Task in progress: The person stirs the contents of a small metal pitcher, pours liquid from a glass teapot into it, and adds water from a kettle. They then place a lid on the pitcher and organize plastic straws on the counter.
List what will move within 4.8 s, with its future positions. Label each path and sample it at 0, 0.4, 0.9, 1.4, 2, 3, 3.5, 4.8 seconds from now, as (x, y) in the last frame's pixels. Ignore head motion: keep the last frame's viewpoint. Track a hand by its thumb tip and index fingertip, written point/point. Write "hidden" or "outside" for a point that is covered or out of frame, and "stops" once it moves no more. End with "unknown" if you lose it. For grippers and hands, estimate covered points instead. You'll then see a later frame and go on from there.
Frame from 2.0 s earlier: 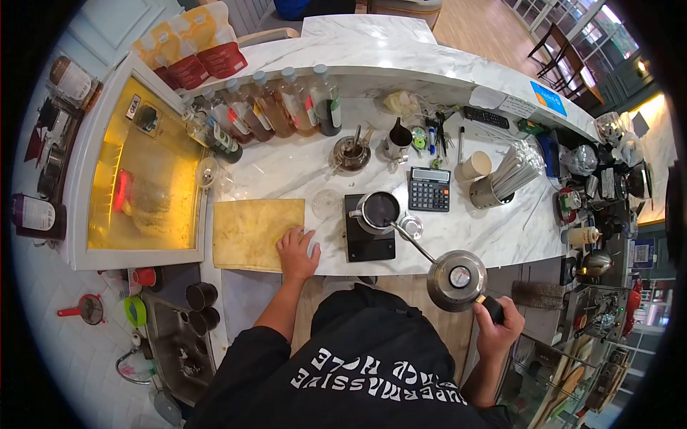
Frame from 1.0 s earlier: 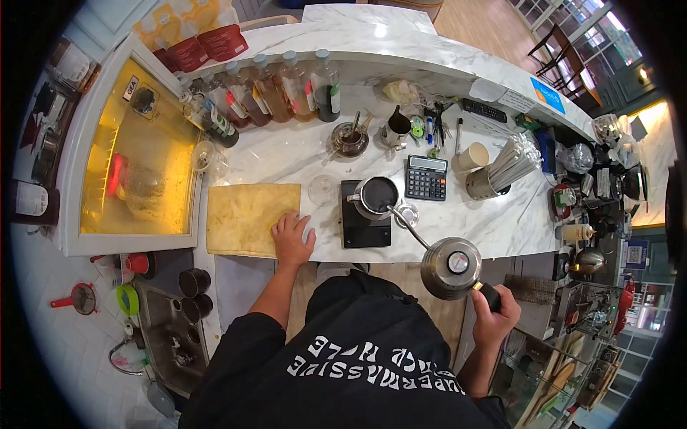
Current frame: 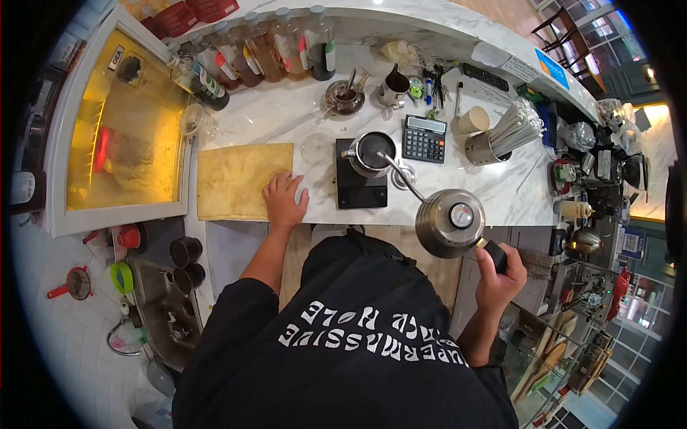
steel gooseneck kettle: (450, 223) (459, 226) (455, 221) (451, 228) (449, 226) (427, 246) (430, 254) (427, 252)
right hand: (475, 247)/(490, 252) (484, 246)/(494, 250) (478, 244)/(491, 249) (475, 248)/(488, 252) (473, 243)/(484, 247) (451, 262)/(458, 271) (453, 272)/(460, 281) (454, 269)/(459, 277)

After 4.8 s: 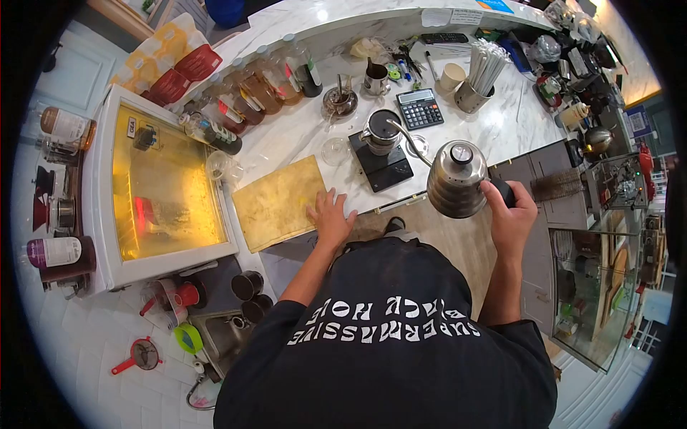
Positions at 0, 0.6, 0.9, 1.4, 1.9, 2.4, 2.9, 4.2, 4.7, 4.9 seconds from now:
steel gooseneck kettle: (457, 178) (456, 181) (453, 181) (416, 203) (320, 207) (286, 200) stops
round metal lid: (418, 146) (418, 146) (418, 146) (418, 146) (418, 146) (418, 146) (418, 146) (430, 170) (443, 147) (422, 113)
left hand: (354, 211)/(344, 194) (353, 212)/(343, 194) (351, 213)/(343, 196) (317, 230)/(303, 214) (277, 287)/(259, 267) (264, 324)/(247, 307) (263, 307)/(247, 291) (426, 197)/(409, 183) (414, 192)/(400, 177) (403, 185)/(387, 171)
right hand: (485, 180)/(493, 188) (483, 182)/(492, 190) (482, 183)/(490, 193) (452, 214)/(458, 226) (338, 214)/(355, 224) (292, 205)/(309, 213) (299, 214)/(312, 212) (438, 186)/(429, 164) (448, 142)/(441, 135) (431, 108)/(419, 98)

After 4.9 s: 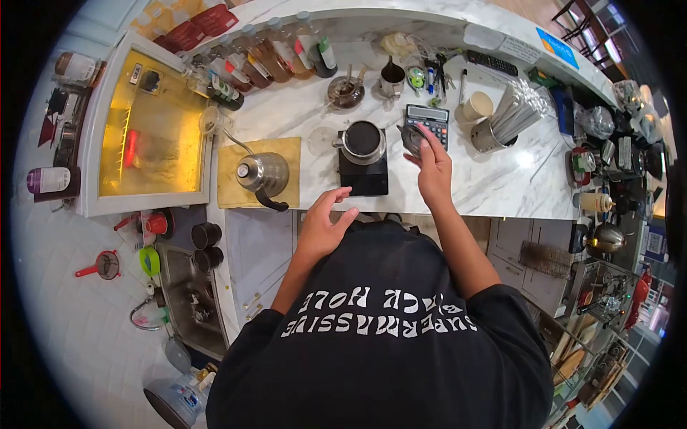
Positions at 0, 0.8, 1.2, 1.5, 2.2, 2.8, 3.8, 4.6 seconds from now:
round metal lid: (412, 138) (356, 137) (356, 138) (358, 139) (360, 139) stops
left hand: (355, 209)/(347, 187) (319, 186)/(316, 167) (316, 187)/(313, 168) (315, 184)/(313, 166) (335, 144)/(335, 133) (336, 141)/(337, 134) (334, 143)/(335, 136) (302, 164)/(297, 152)
right hand: (423, 138)/(416, 122) (361, 157)/(350, 131) (357, 156)/(351, 133) (358, 158)/(356, 137) (360, 156)/(368, 128) (355, 156)/(373, 133) (355, 157)/(373, 124) (447, 167)/(469, 148)

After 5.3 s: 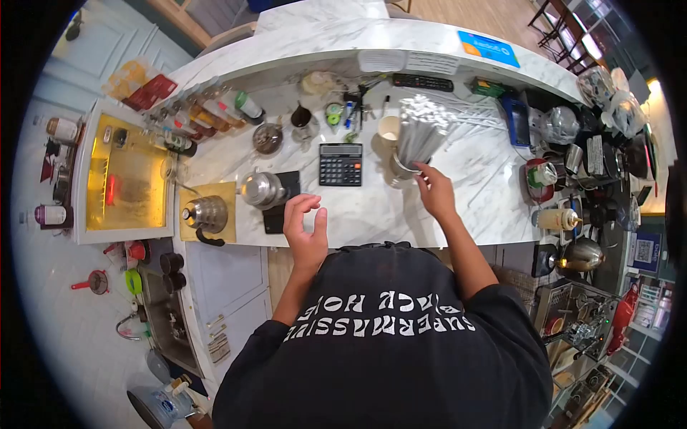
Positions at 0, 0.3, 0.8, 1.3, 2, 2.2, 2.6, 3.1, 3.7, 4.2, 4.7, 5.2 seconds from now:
white wrapped straw: hidden hidden (501, 176) (509, 193) (516, 184) (483, 163) (455, 134) (445, 152) (443, 163) (439, 168) (439, 153) (429, 149)
white wrapped straw: hidden hidden hidden (471, 122) (453, 166) (408, 173) (374, 173) (390, 125) (401, 131) hidden hidden hidden
left hand: (322, 208)/(317, 198) (379, 200)/(377, 190) (486, 181)/(487, 175) (465, 144)/(463, 139) (445, 195)/(438, 190) (409, 206)/(403, 203) (381, 205)/(374, 203) (395, 160)/(390, 152) (407, 157)/(403, 145) (424, 173)/(424, 161) (405, 152)/(401, 147) (399, 150)/(393, 146)
right hand: (418, 175)/(416, 162) (473, 180)/(478, 175) (489, 191)/(491, 195) (503, 208)/(503, 211) (498, 200)/(502, 194) (471, 177)/(480, 165) (436, 147)/(443, 138) (434, 168)/(447, 155) (440, 163)/(450, 153) (444, 159)/(451, 150) (445, 142)/(452, 143) (428, 141)/(433, 144)

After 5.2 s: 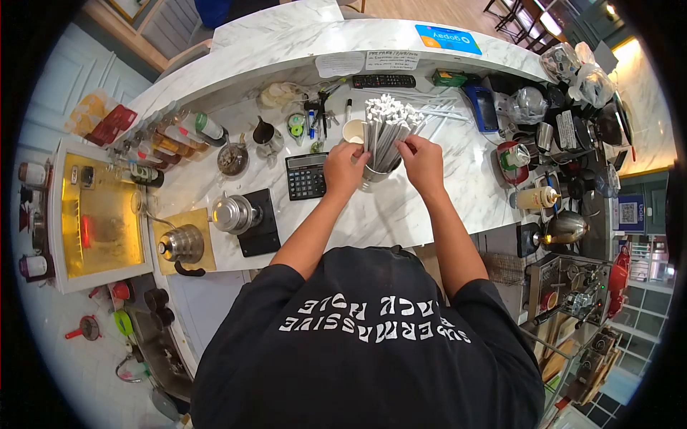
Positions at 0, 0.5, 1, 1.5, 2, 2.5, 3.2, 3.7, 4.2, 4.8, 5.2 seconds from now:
white wrapped straw: (436, 136) (436, 136) (431, 140) (491, 141) (523, 125) (517, 150) (485, 198) (430, 143) (409, 141) (407, 146) hidden
white wrapped straw: hidden hidden hidden (464, 116) (470, 138) (453, 205) (423, 208) (365, 178) (389, 131) (375, 139) hidden
left hand: (367, 154)/(361, 150) (365, 182)/(350, 166) (411, 198)/(406, 193) (439, 158)/(435, 153) (455, 146)/(457, 143) (433, 199)/(428, 188) (405, 221)/(400, 218) (356, 194)/(349, 193) (385, 143)/(380, 142) (377, 156)/(372, 149) (363, 202)/(357, 195)
right hand: (397, 141)/(401, 143) (423, 163)/(431, 156) (436, 147)/(429, 142) (484, 140)/(485, 136) (520, 124)/(518, 122) (517, 139)/(516, 135) (490, 187)/(496, 177) (432, 137)/(438, 131) (408, 146)/(413, 139) (407, 152)/(411, 143) (438, 177)/(440, 170)

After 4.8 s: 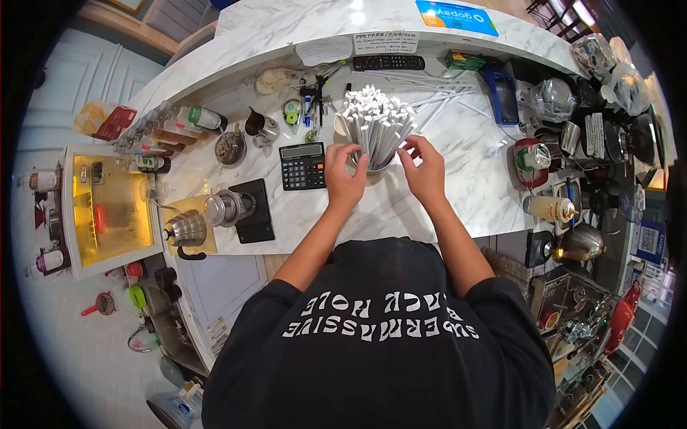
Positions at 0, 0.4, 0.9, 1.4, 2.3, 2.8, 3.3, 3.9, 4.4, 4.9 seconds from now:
white wrapped straw: hidden hidden hidden (451, 106) (487, 111) (492, 154) (450, 171) (405, 140) (393, 142) hidden
white wrapped straw: (434, 116) (434, 116) (434, 116) (434, 116) (440, 138) (420, 199) (356, 219) (327, 175) (343, 139) hidden
white wrapped straw: hidden hidden hidden (441, 138) (468, 124) (445, 160) stops
left hand: (365, 153)/(359, 145) (351, 200)/(345, 193) (406, 195)/(401, 191) (436, 152)/(430, 147) (429, 153)/(424, 151) (407, 200)/(398, 204) (345, 217)/(336, 219) (311, 177)/(302, 180) (340, 141)/(332, 142) (354, 154)/(317, 132)
right hand: (400, 149)/(405, 139) (440, 175)/(444, 166) (448, 118)/(446, 113) (456, 131)/(455, 126) (490, 119)/(492, 114) (492, 153)/(492, 148) (452, 171)/(452, 166) (403, 145)/(403, 141) (392, 150)/(395, 144) (413, 156)/(421, 147)

